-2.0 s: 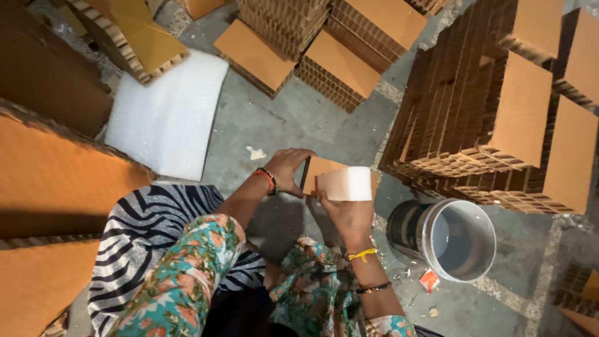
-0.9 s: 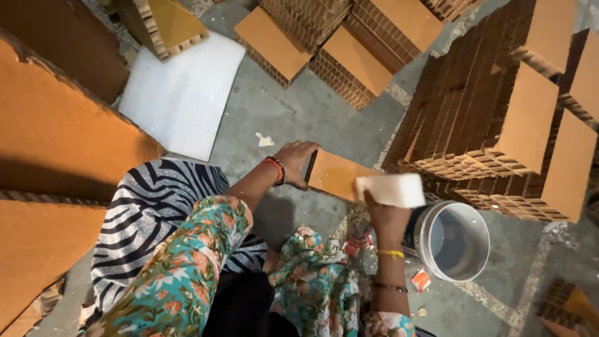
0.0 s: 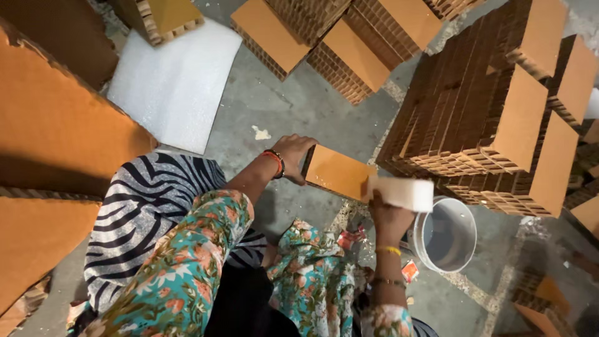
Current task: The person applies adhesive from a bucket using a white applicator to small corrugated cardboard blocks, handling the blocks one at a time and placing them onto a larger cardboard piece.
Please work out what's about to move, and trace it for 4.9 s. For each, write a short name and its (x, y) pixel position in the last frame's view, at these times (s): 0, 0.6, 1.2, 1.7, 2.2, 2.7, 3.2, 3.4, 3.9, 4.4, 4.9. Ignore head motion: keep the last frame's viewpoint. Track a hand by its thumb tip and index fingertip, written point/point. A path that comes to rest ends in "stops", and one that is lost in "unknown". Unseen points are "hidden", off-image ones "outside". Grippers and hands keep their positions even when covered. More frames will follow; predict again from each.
white foam applicator block: (402, 194) (392, 165) (407, 185) (366, 149) (338, 162) (388, 208) (357, 159) (390, 166) (356, 203) (362, 195) (361, 196)
small honeycomb cardboard block: (340, 174) (337, 173) (341, 174) (325, 169) (354, 180) (341, 174) (329, 173) (337, 174) (338, 172) (320, 109) (337, 152)
left hand: (302, 184)/(317, 144) (301, 183)/(317, 144) (301, 185)/(315, 144) (300, 190)/(312, 139) (304, 190)/(313, 146) (303, 190)/(313, 147) (301, 188)/(313, 146) (302, 188)/(313, 147) (297, 187)/(308, 147) (285, 120)/(288, 106) (294, 138)/(308, 130)
right hand: (374, 190)/(386, 193) (365, 169)/(379, 171) (372, 184)/(385, 187) (338, 156)/(352, 155) (318, 175)/(328, 160) (355, 220)/(355, 204) (332, 164)/(342, 157) (364, 169)/(376, 168) (333, 203)/(346, 199) (340, 204)/(363, 194) (354, 217)/(408, 197)

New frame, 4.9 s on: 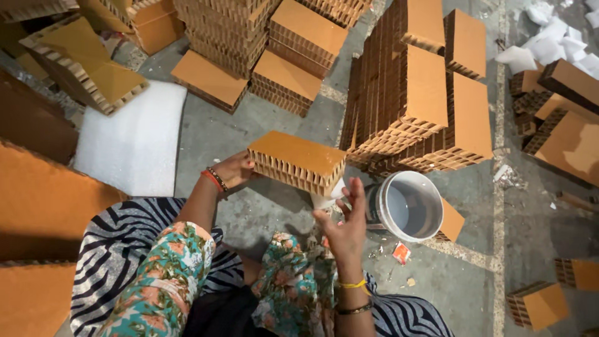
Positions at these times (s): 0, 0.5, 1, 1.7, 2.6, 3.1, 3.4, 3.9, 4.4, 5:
white foam applicator block: (328, 195) (328, 195) (328, 195) (328, 195) (328, 195) (328, 195) (328, 195) (328, 195) (432, 179) (506, 227)
small honeycomb cardboard block: (297, 162) (368, 194) (482, 336) hidden hidden hidden hidden hidden (444, 292) (444, 292)
small honeycomb cardboard block: (450, 221) (450, 221) (450, 221) (458, 215) (528, 211) (316, 212) (243, 128) (278, 175) (281, 177) (291, 176)
left hand: (252, 161)/(267, 151) (255, 150)/(282, 143) (254, 147)/(255, 151) (248, 147)/(249, 147) (261, 145)/(260, 143) (294, 201)/(310, 146) (223, 128)/(213, 114) (246, 163)/(232, 160) (252, 199)/(256, 149) (283, 186)/(282, 131)
right hand: (315, 210)/(358, 179) (385, 239)/(421, 200) outside (420, 221)/(450, 199) (549, 239)/(516, 201) (353, 198)/(326, 193) (364, 182)/(370, 173) (359, 190)/(366, 179) (426, 193)/(436, 187) (489, 235)/(510, 219)

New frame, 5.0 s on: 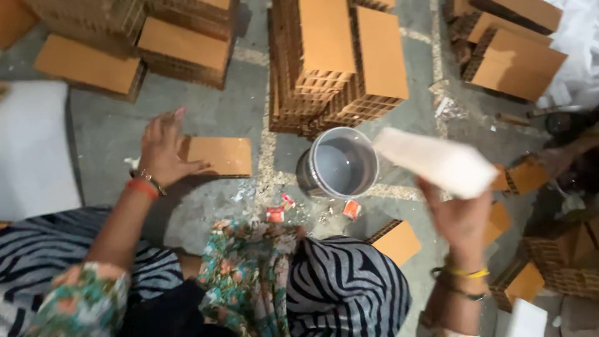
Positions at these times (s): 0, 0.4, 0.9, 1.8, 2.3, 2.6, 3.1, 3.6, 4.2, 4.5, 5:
white foam applicator block: (436, 162) (321, 170) (269, 140) (119, 101) (265, 160) (398, 133) (414, 149) (381, 148) (395, 148) (436, 152) (411, 159)
small honeycomb cardboard block: (395, 242) (395, 242) (426, 256) (245, 147) (151, 123) (207, 122) (208, 120) (221, 158) (231, 153) (233, 147) (230, 147)
small honeycomb cardboard block: (216, 156) (131, 170) stops
left hand: (213, 168)/(191, 108) (315, 200)/(315, 173) (265, 167)/(236, 141) (111, 132)/(48, 118) (235, 187)/(238, 147) (230, 138)/(214, 83) (229, 153)/(221, 113) (248, 182)/(242, 136) (201, 186)/(186, 124) (207, 180)/(190, 127) (206, 176)/(187, 125)
right hand: (418, 176)/(435, 155) (405, 216)/(444, 194) (443, 249)/(452, 245) (277, 141)/(245, 134) (271, 182)/(281, 137) (381, 141)/(395, 126) (406, 154)/(423, 142) (370, 156)/(381, 144) (388, 153)/(397, 141) (442, 162)/(447, 153) (377, 165)/(395, 146)

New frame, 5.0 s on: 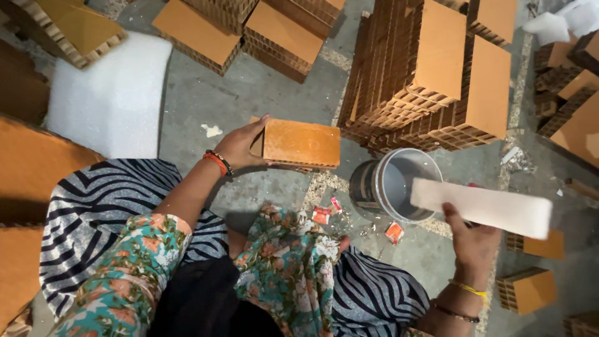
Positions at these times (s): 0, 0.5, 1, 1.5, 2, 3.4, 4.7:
white foam applicator block: (481, 208) (471, 211) (458, 194) (313, 126) (361, 136) (293, 134) (339, 131)
small honeycomb cardboard block: (301, 144) (305, 144) (307, 144) (295, 141) (304, 140) (296, 131) (304, 134)
left hand: (271, 164)/(270, 113) (263, 158)/(260, 108) (274, 164)/(279, 112) (279, 165)/(277, 121) stops
right hand: (447, 204)/(469, 190) (446, 228)/(460, 217) (448, 193)/(441, 178) (286, 140)/(300, 134) (338, 139)/(359, 140) (278, 154)/(282, 130) (328, 147)/(341, 133)

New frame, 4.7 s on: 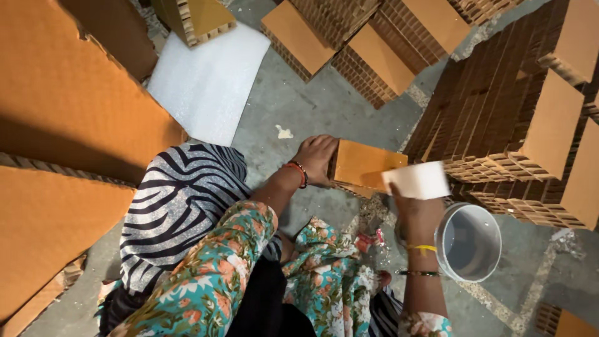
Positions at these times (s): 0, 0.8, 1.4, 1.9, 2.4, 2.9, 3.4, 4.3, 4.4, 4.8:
white foam applicator block: (416, 181) (376, 139) (433, 151) (439, 200) (408, 210) (402, 173) stops
small honeycomb cardboard block: (369, 167) (366, 175) (365, 168) (365, 167) (359, 94) (382, 100) (419, 243) outside outside (598, 266)
small honeycomb cardboard block: (354, 190) (354, 190) (354, 190) (354, 190) (354, 190) (354, 190) (354, 190) (354, 190) (364, 179) (354, 177)
left hand: (335, 188)/(340, 141) (334, 188)/(338, 143) (334, 189)/(342, 141) (332, 189)/(339, 142) (342, 136)/(332, 101) (348, 134)/(349, 92) (395, 245)/(447, 196) (320, 152)/(327, 129) (318, 156)/(328, 132) (312, 187)/(332, 135)
right hand: (393, 188)/(410, 178) (346, 152)/(361, 134) (398, 158)/(420, 161) (402, 192)/(421, 194) (371, 201)/(383, 197) (403, 224)/(452, 208) (444, 328)/(529, 298) outside outside (563, 272)/outside

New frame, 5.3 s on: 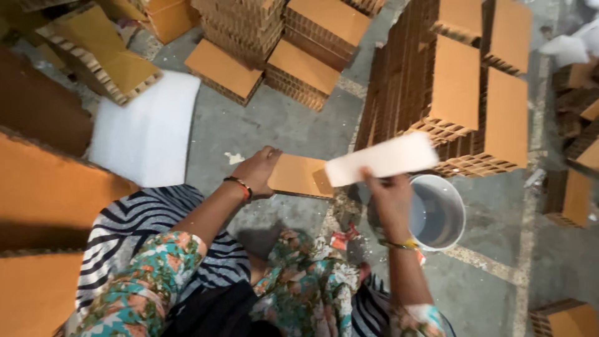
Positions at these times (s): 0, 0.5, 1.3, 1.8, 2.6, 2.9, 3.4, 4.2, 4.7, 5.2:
white foam applicator block: (382, 160) (448, 209) (554, 226) (502, 195) (542, 226) (438, 197) (327, 177) (374, 155) (320, 171) (381, 171)
small honeycomb cardboard block: (300, 176) (317, 174) (320, 173) (322, 173) (319, 174) (317, 178) (310, 173) (315, 173) (303, 168) (319, 174)
left hand: (276, 185)/(283, 153) (290, 197)/(291, 149) (289, 197)/(293, 150) (290, 197)/(294, 149) (284, 200)/(289, 143) (288, 197)/(294, 157) (286, 199)/(294, 158) (291, 201)/(295, 150) (293, 195)/(294, 150) (294, 197)/(295, 154)
right hand: (365, 171)/(371, 167) (431, 218)/(440, 211) (503, 221)/(548, 217) (470, 217)/(497, 215) (515, 233)/(519, 223) (392, 203)/(409, 179) (304, 188)/(313, 177) (344, 163)/(362, 161) (298, 182)/(309, 172) (346, 179)/(365, 178)

